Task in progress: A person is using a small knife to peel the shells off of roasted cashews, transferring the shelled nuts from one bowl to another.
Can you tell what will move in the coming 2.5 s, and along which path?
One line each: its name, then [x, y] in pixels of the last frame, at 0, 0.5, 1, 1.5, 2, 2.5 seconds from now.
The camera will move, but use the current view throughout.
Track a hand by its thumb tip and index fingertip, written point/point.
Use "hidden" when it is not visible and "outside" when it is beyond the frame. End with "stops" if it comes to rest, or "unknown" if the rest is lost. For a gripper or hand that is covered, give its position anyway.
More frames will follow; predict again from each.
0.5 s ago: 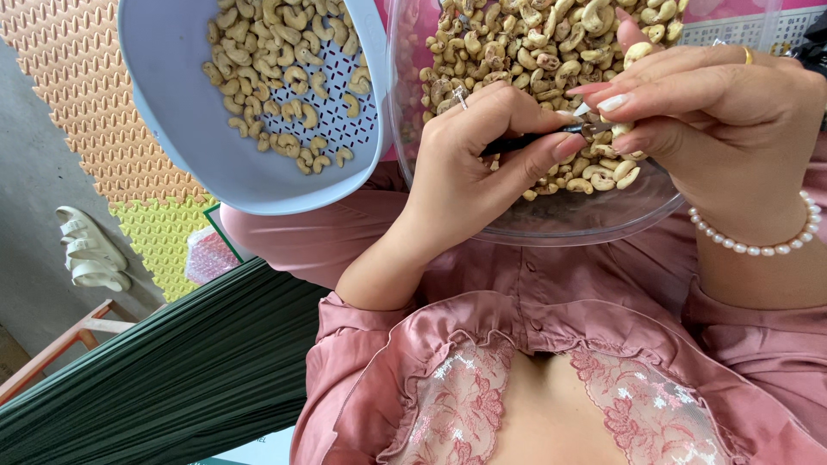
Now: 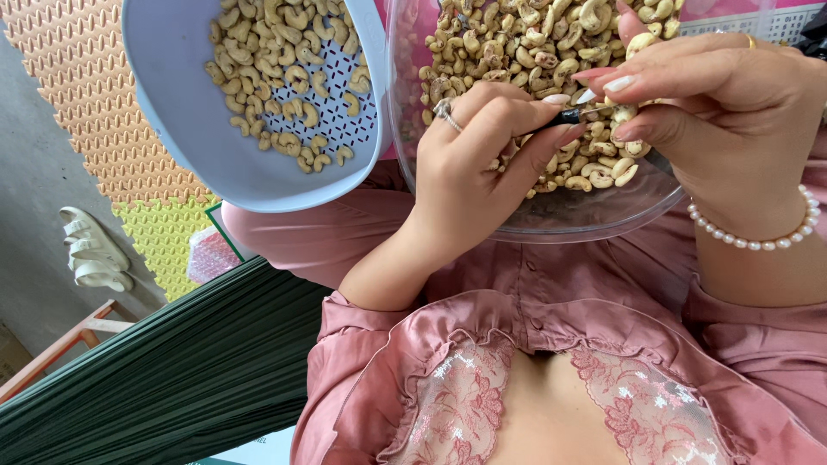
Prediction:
single pale cashew: [624, 116] [619, 118] [615, 100] [629, 96] [590, 93] [615, 85]
small handful of cashews: [641, 46] [638, 50] [632, 44] [641, 39] [643, 104] hidden
left hand: [569, 132]/[553, 111] [571, 135]/[548, 133] [562, 127]/[546, 110] [560, 134]/[551, 111] [539, 124]/[567, 92] [547, 121]/[552, 97]
right hand: [618, 125]/[622, 94] [605, 127]/[612, 106] [615, 118]/[601, 69] [646, 104]/[626, 69] [569, 111]/[587, 66] [620, 98]/[618, 60]

